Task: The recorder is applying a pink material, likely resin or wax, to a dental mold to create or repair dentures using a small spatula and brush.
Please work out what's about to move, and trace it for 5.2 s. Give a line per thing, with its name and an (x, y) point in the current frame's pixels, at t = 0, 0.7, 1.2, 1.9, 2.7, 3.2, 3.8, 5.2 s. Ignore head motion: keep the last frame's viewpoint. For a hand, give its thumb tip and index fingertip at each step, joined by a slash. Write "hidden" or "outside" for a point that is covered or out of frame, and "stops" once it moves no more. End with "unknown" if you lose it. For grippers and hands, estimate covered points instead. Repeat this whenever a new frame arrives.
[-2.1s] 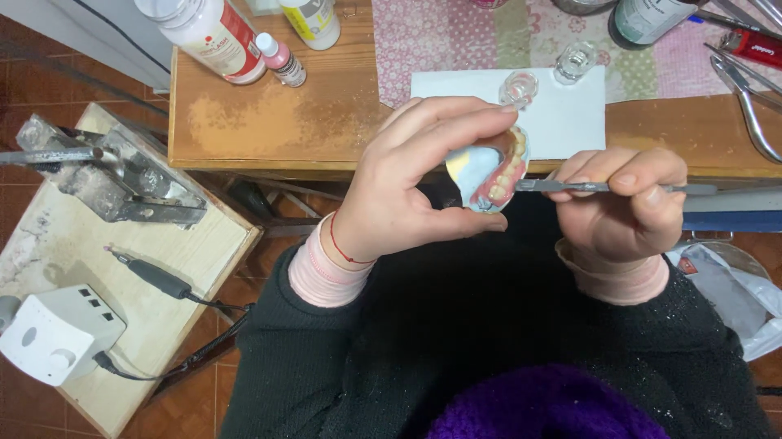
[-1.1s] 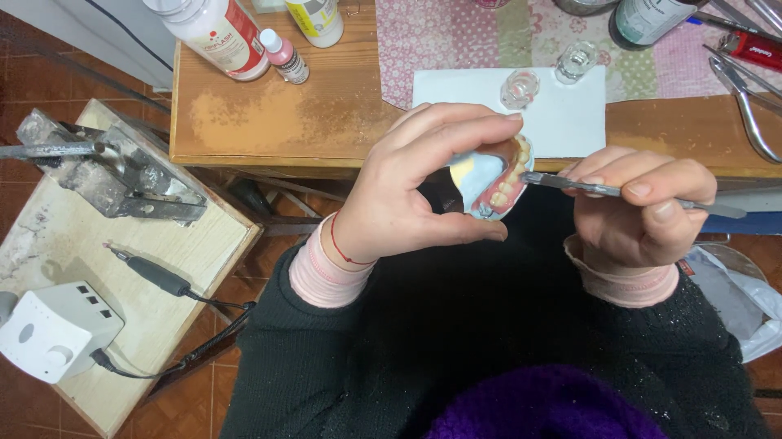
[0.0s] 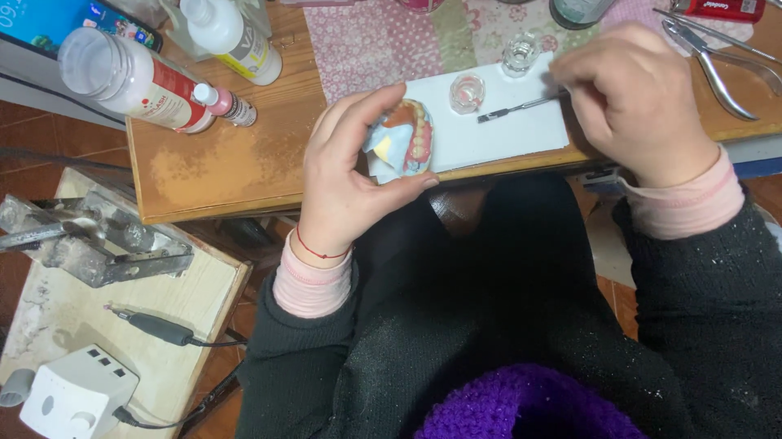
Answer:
dental cast with pink denture: (401, 140) (415, 148) (421, 153) (425, 161) (425, 162) (426, 165) (420, 166) (420, 159)
metal dental spatula: (556, 99) (527, 101) stops
left hand: (430, 176)/(397, 92) (442, 184)/(413, 98) (451, 191)/(408, 107) (453, 202)/(413, 113) (455, 208)/(417, 117) (456, 209)/(418, 118) (450, 221)/(417, 122) (439, 218)/(416, 117)
right hand: (559, 77)/(559, 82) (572, 61)/(568, 54) (502, 220)/(535, 178) (490, 260)/(512, 196) (491, 247)/(519, 184) (492, 251)/(522, 180) (495, 254)/(522, 177) (582, 151)/(612, 88)

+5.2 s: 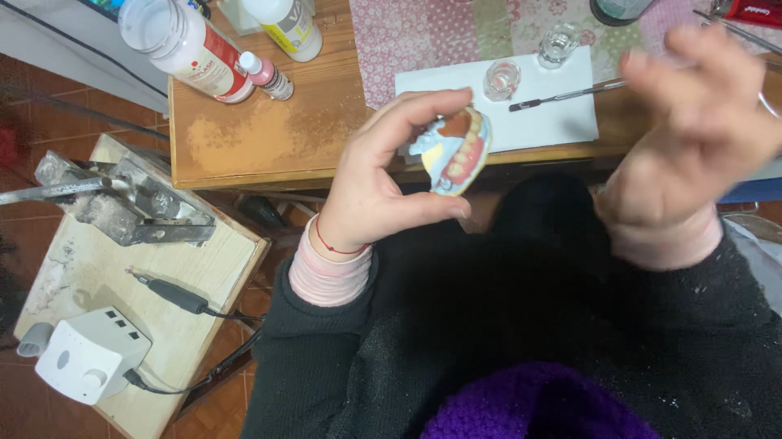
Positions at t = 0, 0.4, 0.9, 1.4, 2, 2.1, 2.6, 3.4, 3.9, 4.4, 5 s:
dental cast with pink denture: (453, 150) (436, 138) (441, 140) (447, 146) (449, 151) (451, 151) (434, 139) (443, 138) (452, 143) (457, 153) (458, 156)
metal dental spatula: (593, 90) (593, 90) (593, 90) (593, 90) (593, 90) (593, 90) (577, 91) (701, 19) (685, 44) (613, 155) (600, 166)
left hand: (467, 211)/(453, 107) (466, 187)/(435, 94) (469, 189)/(434, 96) (474, 195)/(438, 99) (477, 196)/(439, 103) (480, 195)/(442, 102) (459, 181)/(426, 100) (469, 182)/(441, 81) (477, 185)/(449, 98) (483, 193)/(456, 96) (480, 195)/(455, 99)
right hand: (625, 152)/(663, 90) (566, 89)/(583, 63) (533, 162)/(562, 115) (504, 254)/(526, 197) (507, 252)/(531, 191) (506, 254)/(533, 190) (597, 90)/(596, 87) (660, 34)/(643, 43) (656, 37)/(633, 42) (590, 161)/(584, 146) (586, 169)/(602, 151)

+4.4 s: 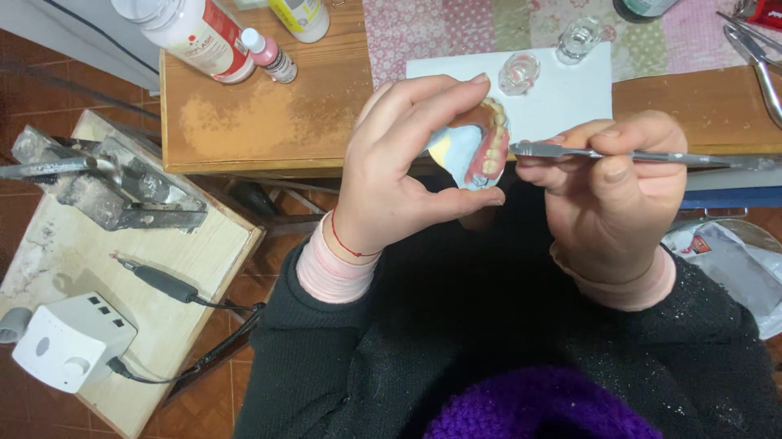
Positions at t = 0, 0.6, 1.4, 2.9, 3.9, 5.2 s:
dental cast with pink denture: (474, 146) (475, 150) (474, 151) (479, 152) (483, 156) (486, 161)
metal dental spatula: (641, 156) (625, 167) (625, 164) (636, 150) (640, 147) (641, 142)
left hand: (497, 190)/(479, 85) (494, 193)/(479, 89) (495, 194)/(480, 90) (500, 197)/(486, 93) (502, 207)/(491, 96) (498, 220)/(487, 110)
right hand: (612, 161)/(604, 145) (607, 170)/(622, 151) (604, 169)/(618, 150) (613, 148)/(623, 132) (621, 143)/(624, 131) (622, 140)/(626, 122)

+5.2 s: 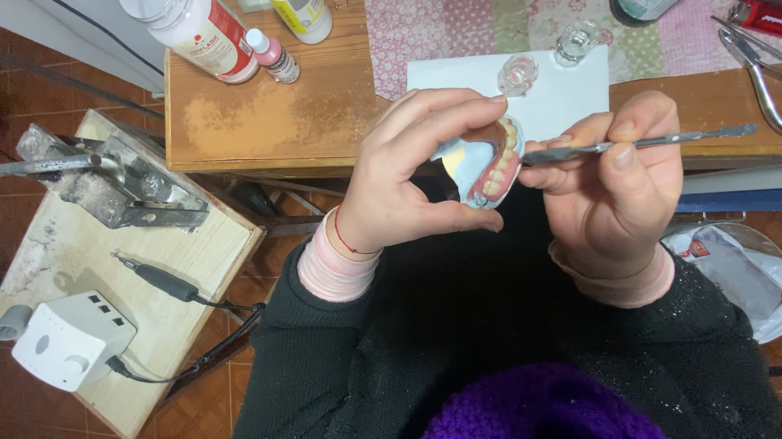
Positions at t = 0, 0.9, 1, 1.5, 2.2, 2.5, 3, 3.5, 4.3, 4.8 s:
dental cast with pink denture: (485, 161) (471, 149) (470, 149) (474, 150) (477, 154) (481, 161) (482, 163) (476, 137) (480, 145) (448, 117)
metal dental spatula: (638, 144) (637, 188) (637, 203) (635, 193) (636, 183) (647, 158) (647, 166) (687, 117) (734, 149) (742, 101)
left hand: (497, 220)/(486, 111) (494, 203)/(471, 101) (494, 202)/(471, 102) (494, 203)/(477, 102) (497, 210)/(482, 107) (494, 223)/(488, 112) (494, 223)/(489, 116) (486, 185)/(464, 84) (468, 195)/(456, 112) (459, 160)/(452, 81)
right hand: (620, 142)/(624, 124) (602, 194)/(652, 168) (582, 202)/(642, 181) (585, 190)/(644, 174) (593, 183)/(645, 159) (607, 168)/(636, 141) (605, 175)/(639, 145) (680, 119)/(708, 109) (726, 114)/(689, 96) (697, 111)/(695, 73)

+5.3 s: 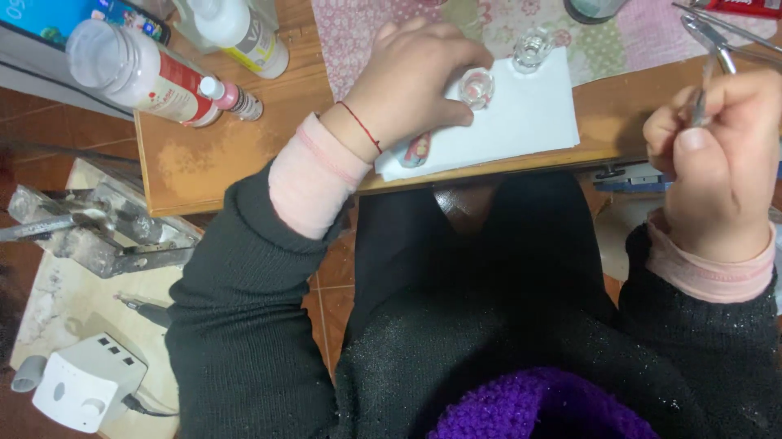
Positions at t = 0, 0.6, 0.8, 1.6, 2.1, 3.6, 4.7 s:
dental cast with pink denture: (413, 146) hidden hidden hidden hidden (405, 133) (429, 168)
metal dental spatula: (701, 100) (696, 143) (651, 173) (647, 177) (618, 114) (647, 63) (528, 153)
small glass dish of pink resin: (474, 88) (492, 101) (504, 113) (497, 109) (501, 103) (475, 82) (475, 82)
left hand: (465, 120)/(485, 65) (475, 116)/(498, 80) (485, 124)/(519, 80) (502, 125)/(503, 75) (506, 128)/(505, 71) (417, 166)/(380, 98) (422, 192)/(398, 135)
right hand: (689, 135)/(698, 130) (662, 157)/(645, 118) (579, 158)/(577, 146) (569, 140)/(561, 137) (620, 111)/(587, 115) (663, 65)/(640, 63) (568, 151)/(545, 149)

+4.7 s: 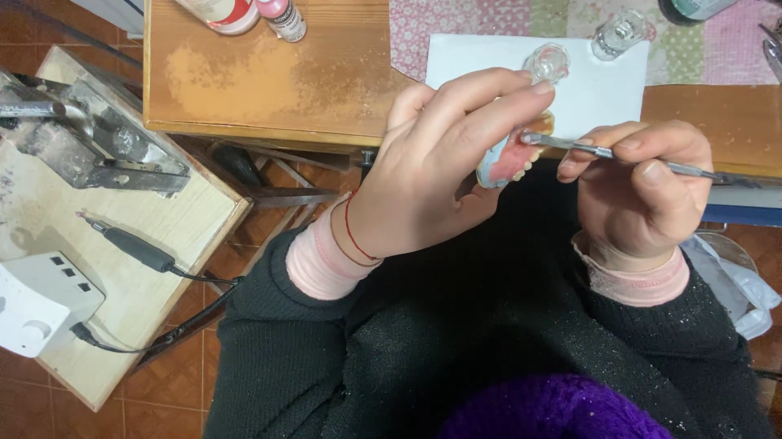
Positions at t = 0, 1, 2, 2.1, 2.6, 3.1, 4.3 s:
dental cast with pink denture: (513, 151) (511, 142) (505, 104) (510, 105) (525, 102) (539, 112) (538, 128)
metal dental spatula: (641, 160) (666, 161) (690, 93) (679, 103) (663, 98) stops
left hand: (499, 176)/(527, 106) (498, 158)/(520, 97) (488, 146)/(502, 65) (487, 143)/(509, 64) (505, 160)/(515, 37) (502, 152)/(540, 52) (509, 168)/(555, 71)
right hand: (649, 166)/(623, 159) (671, 172)/(648, 160) (689, 120)/(685, 125) (678, 123)/(680, 133) (679, 53)/(693, 49) (708, 85)/(721, 96) (609, 136)/(623, 149)

